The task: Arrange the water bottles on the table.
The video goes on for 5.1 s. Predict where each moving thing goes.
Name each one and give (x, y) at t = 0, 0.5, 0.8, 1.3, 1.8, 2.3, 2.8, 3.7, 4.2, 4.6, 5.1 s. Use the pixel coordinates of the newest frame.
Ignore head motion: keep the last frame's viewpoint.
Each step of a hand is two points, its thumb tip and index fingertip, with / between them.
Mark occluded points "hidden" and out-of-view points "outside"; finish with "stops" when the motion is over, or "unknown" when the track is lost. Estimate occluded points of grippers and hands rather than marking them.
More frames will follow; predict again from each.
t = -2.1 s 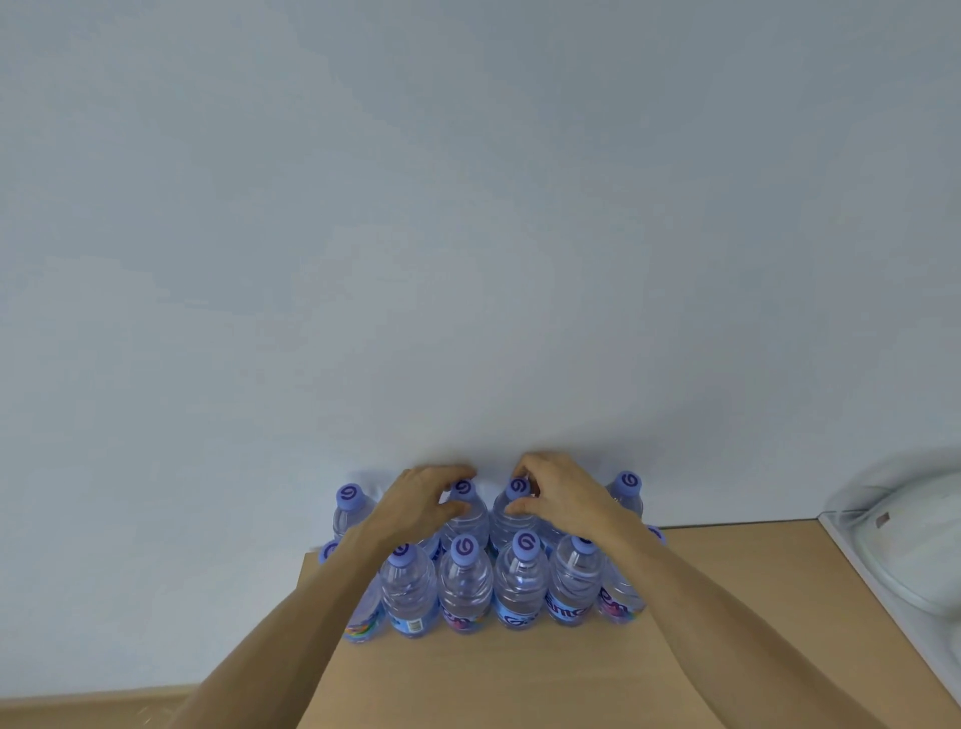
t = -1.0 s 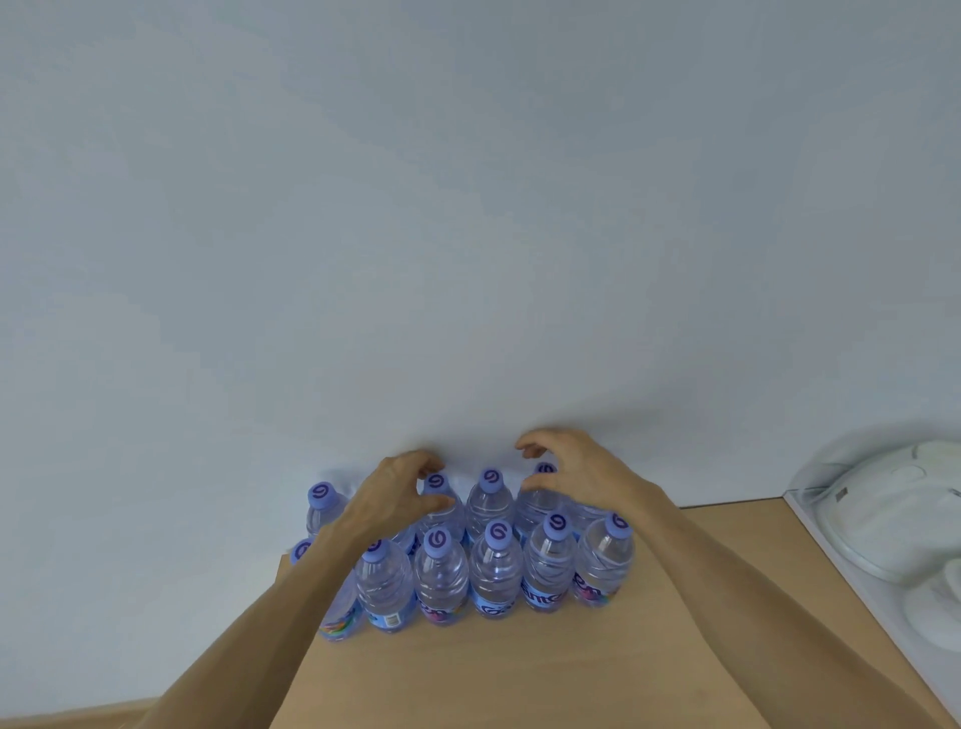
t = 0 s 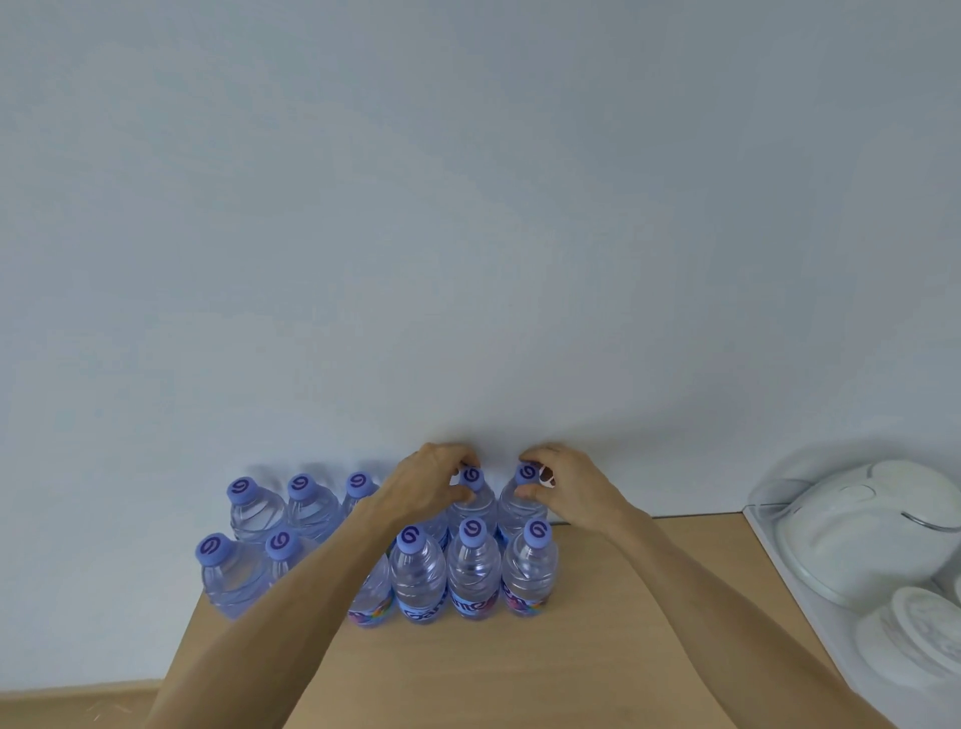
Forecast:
clear water bottle with blue cap: (233, 577) (233, 577) (233, 577) (233, 577) (233, 577) (200, 610) (197, 613) (205, 610) (210, 608) (208, 606) (222, 593)
clear water bottle with blue cap: (287, 556) (287, 556) (287, 556) (287, 556) (287, 556) (273, 597) (258, 607) (253, 611) (254, 609) (249, 608) (264, 602)
left hand: (469, 490)/(474, 463) (483, 496)/(472, 462) (477, 491)/(470, 466) (384, 469)/(392, 459) (207, 565)/(208, 529) (200, 563)/(216, 546) (202, 563)/(215, 547) (218, 566)/(217, 540) (214, 564)/(222, 542) (212, 564)/(219, 540) (300, 559)/(308, 517)
right hand: (517, 492)/(521, 462) (517, 494)/(522, 469) (521, 486)/(523, 468) (477, 468)/(479, 452) (296, 552)/(288, 519) (278, 557)/(271, 530) (265, 566)/(301, 552) (273, 560)/(283, 546) (277, 555)/(283, 531) (275, 555)/(279, 530) (350, 543)/(367, 523)

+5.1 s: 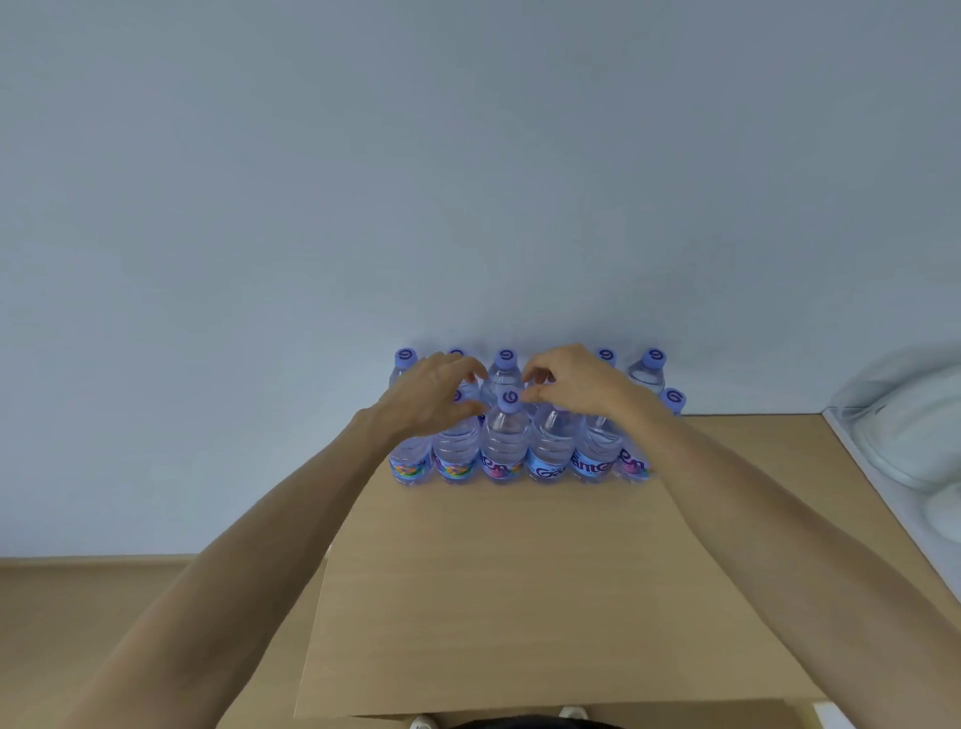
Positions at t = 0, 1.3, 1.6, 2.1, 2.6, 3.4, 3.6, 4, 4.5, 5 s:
clear water bottle with blue cap: (551, 442) (551, 442) (551, 441) (551, 439) (555, 440) (560, 437) (561, 438) (573, 449) stops
clear water bottle with blue cap: (598, 446) (598, 446) (613, 440) (617, 438) (618, 440) (615, 438) (614, 439) (617, 437) (623, 438) (624, 438)
clear water bottle with blue cap: (643, 448) (643, 448) (643, 448) (643, 448) (643, 448) (643, 448) (643, 448) (643, 448) (669, 440) (670, 440)
left hand: (484, 404)/(481, 375) (550, 407)/(537, 380) (582, 403)/(557, 385) (571, 413)/(544, 401) (574, 410)/(544, 405) (565, 398)/(544, 393) (567, 402)/(547, 392) (592, 405)/(573, 370) (624, 400)/(610, 385) (623, 397)/(608, 386)
right hand: (520, 396)/(525, 385) (581, 410)/(582, 381) (608, 413)/(604, 390) (608, 412)/(604, 389) (608, 410)/(602, 387) (609, 410)/(603, 385) (608, 411)/(603, 387) (614, 416)/(607, 373) (654, 410)/(696, 410) (655, 409)/(688, 409)

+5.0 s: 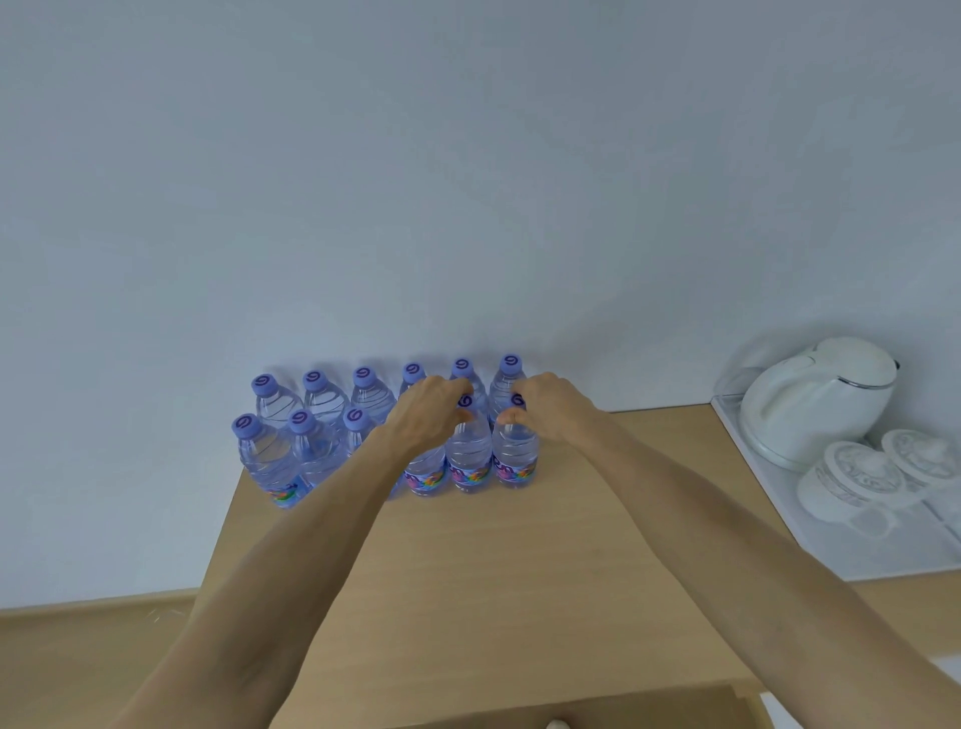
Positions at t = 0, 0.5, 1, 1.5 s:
left hand: (467, 406)/(455, 396) (469, 411)/(464, 385) (469, 409)/(462, 391) (402, 427)/(413, 415)
right hand: (499, 415)/(531, 413) (503, 424)/(512, 408) (516, 414)/(514, 397) (502, 419)/(503, 393)

